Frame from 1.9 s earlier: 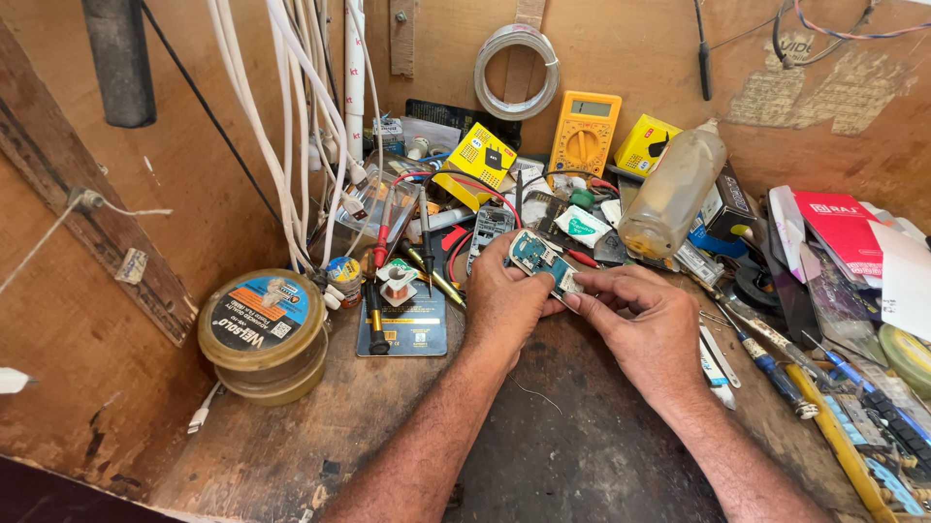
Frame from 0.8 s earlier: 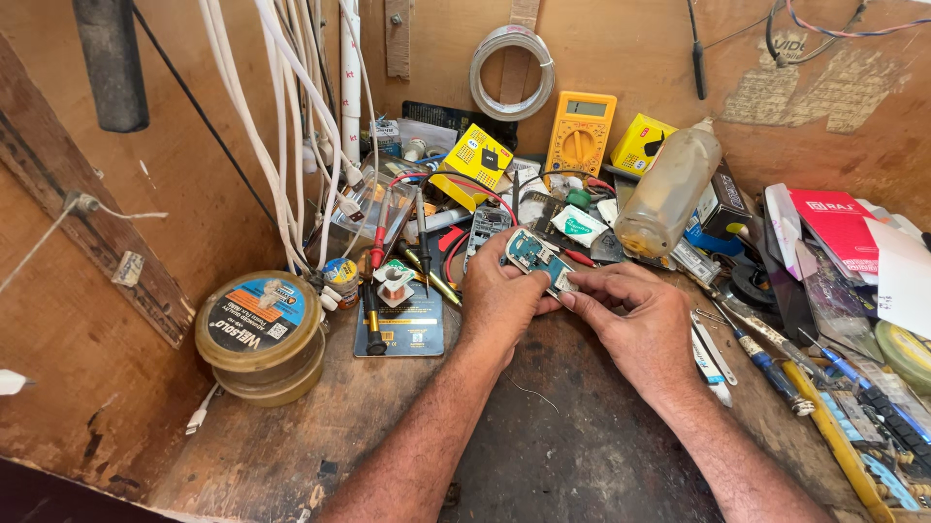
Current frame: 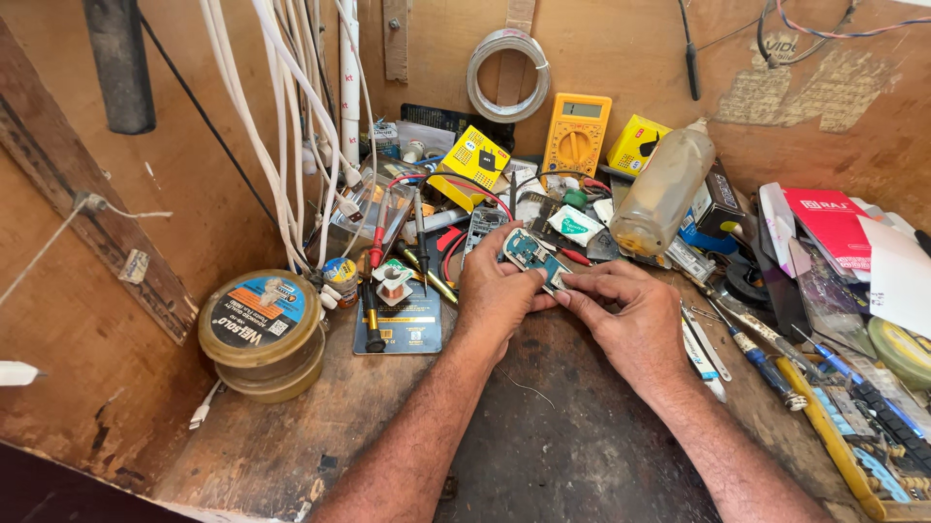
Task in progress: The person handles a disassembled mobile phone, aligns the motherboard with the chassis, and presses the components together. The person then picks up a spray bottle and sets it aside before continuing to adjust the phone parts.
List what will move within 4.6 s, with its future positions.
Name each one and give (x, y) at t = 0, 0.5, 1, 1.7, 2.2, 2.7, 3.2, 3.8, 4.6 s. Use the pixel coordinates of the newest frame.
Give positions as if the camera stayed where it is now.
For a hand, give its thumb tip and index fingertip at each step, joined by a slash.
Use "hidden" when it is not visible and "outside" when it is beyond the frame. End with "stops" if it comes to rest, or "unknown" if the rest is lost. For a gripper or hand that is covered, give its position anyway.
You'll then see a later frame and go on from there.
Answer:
white phone body with teal motherboard: (538, 261) (540, 262) (539, 264) (542, 267) (566, 275) (571, 272) (573, 274) (580, 263) (583, 282)
left hand: (540, 272)/(522, 223) (541, 272)/(523, 224) (542, 274)/(522, 224) (534, 270)/(519, 234) (554, 268)/(547, 235) (568, 277)/(551, 248) (571, 279)/(562, 269) (567, 274)/(570, 249) (547, 270)/(554, 261)
right hand: (563, 298)/(567, 277) (563, 302)/(567, 280) (564, 306)/(566, 280) (591, 280)/(592, 261) (590, 276)/(582, 276) (593, 275)/(585, 277) (589, 281)/(585, 279) (601, 271)/(593, 273) (589, 275)/(590, 264)

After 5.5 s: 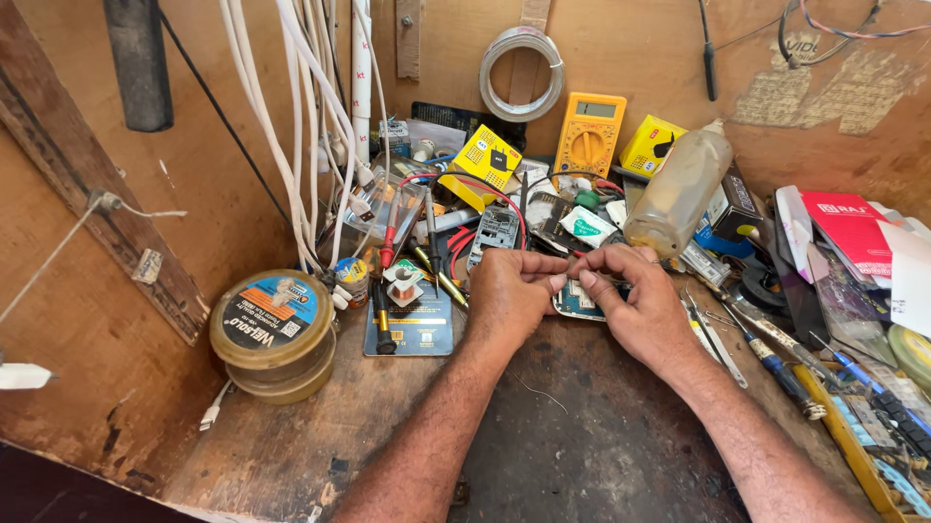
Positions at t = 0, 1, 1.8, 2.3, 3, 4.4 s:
right hand: (581, 279)/(578, 274) (580, 270)/(580, 275) (581, 276)/(581, 274) (596, 267)/(595, 260) (584, 321)/(601, 254) (582, 301)/(582, 278)

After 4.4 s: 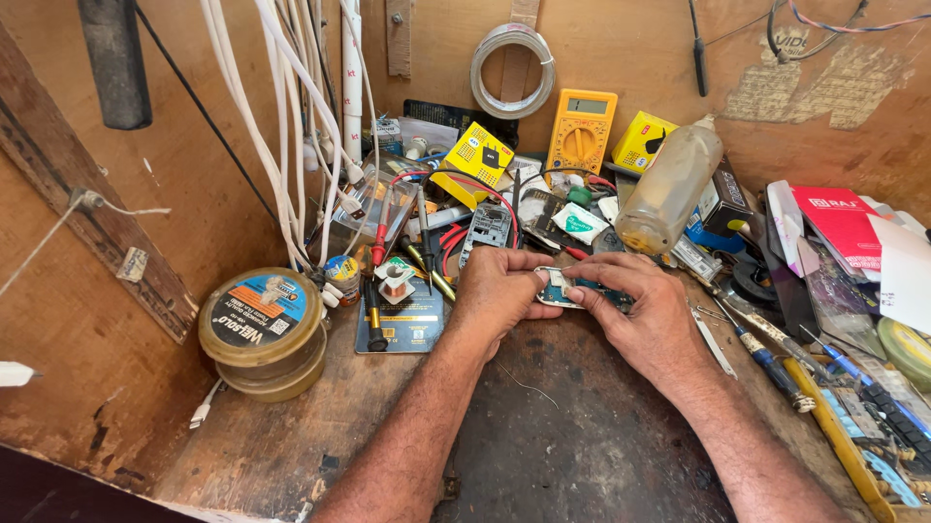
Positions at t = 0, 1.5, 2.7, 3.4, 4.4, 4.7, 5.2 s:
white phone body with teal motherboard: (582, 291) (586, 280) (591, 278) (575, 278) (580, 268) (581, 272) (589, 278)
left hand: (546, 273)/(553, 264) (563, 275)/(565, 265) (558, 271)/(564, 262) (559, 271)/(553, 267) (536, 235)/(564, 261) (561, 267)/(562, 265) (577, 291)/(567, 268)
right hand: (574, 297)/(574, 273) (572, 297)/(590, 255) (588, 273)/(598, 251) (590, 270)/(591, 243) (634, 244)/(608, 238) (614, 254)/(604, 240) (602, 265)/(608, 233)

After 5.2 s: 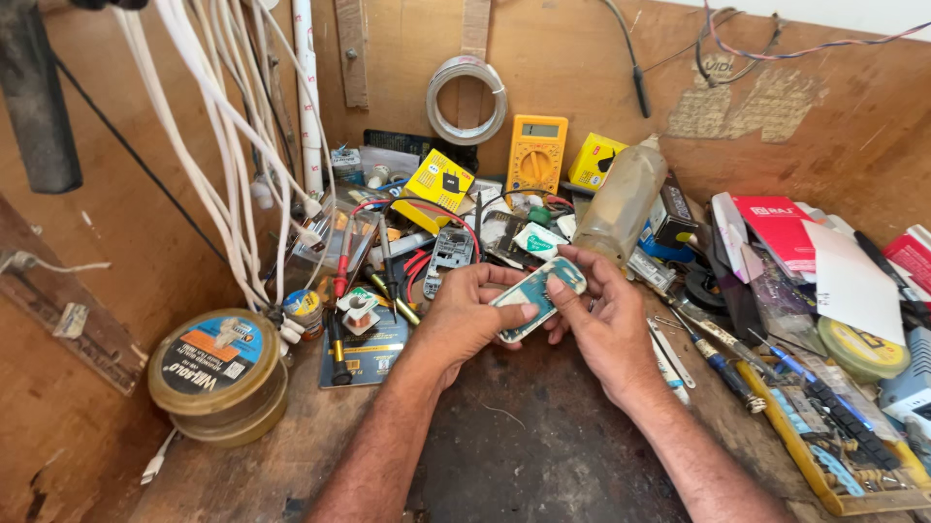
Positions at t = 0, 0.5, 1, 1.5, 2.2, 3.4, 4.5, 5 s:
white phone body with teal motherboard: (537, 299) (500, 294) (516, 297) (528, 313) stops
translucent plastic spray bottle: (621, 208) (621, 208) (621, 208) (621, 208) (620, 196) (573, 221) (884, 163) (787, 177)
left hand: (533, 311)/(523, 288) (514, 305)/(512, 282) (521, 295)/(513, 267) (536, 306)/(517, 262) (529, 277)/(528, 263) (572, 297)/(534, 211) (556, 284)/(519, 237) (557, 308)/(514, 259)
right hand: (554, 283)/(559, 252) (552, 284)/(553, 278) (650, 250)/(653, 237) (634, 244)/(647, 244) (591, 210)/(660, 210) (628, 145)/(632, 154) (836, 172)/(913, 168) (759, 187)/(834, 178)

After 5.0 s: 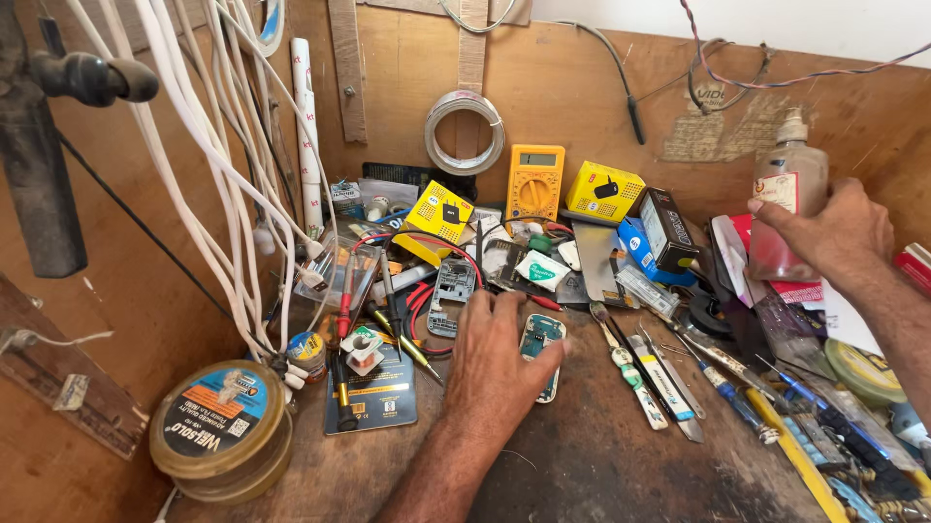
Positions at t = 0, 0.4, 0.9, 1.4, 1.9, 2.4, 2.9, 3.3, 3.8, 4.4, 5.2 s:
white phone body with teal motherboard: (541, 356) (546, 349) (547, 331) (411, 281) (398, 286) (395, 283) (502, 298) (528, 307) (532, 317) (492, 298) (497, 324)
gray phone chassis frame: (451, 296) (451, 296) (451, 296) (451, 296) (446, 289) (513, 295) (550, 304) (555, 308) (559, 310) (561, 298) (541, 303)
left hand: (565, 348)/(519, 298) (567, 374)/(529, 315) (552, 359)/(541, 328) (445, 276)/(407, 260) (431, 302)/(394, 283) (436, 272)/(401, 270) (531, 318)/(507, 298) (536, 328)/(520, 295) (537, 326)/(525, 300) (528, 304)/(505, 298) (534, 312)/(518, 306)
right hand: (759, 214)/(833, 203) (752, 207)/(835, 193) (802, 193)/(879, 190) (494, 315)/(492, 309) (466, 315)/(485, 323) (535, 306)/(541, 325) (567, 317)/(569, 335) (566, 320)/(570, 338) (568, 321)/(572, 339) (577, 313)/(576, 326) (575, 314)/(544, 312)

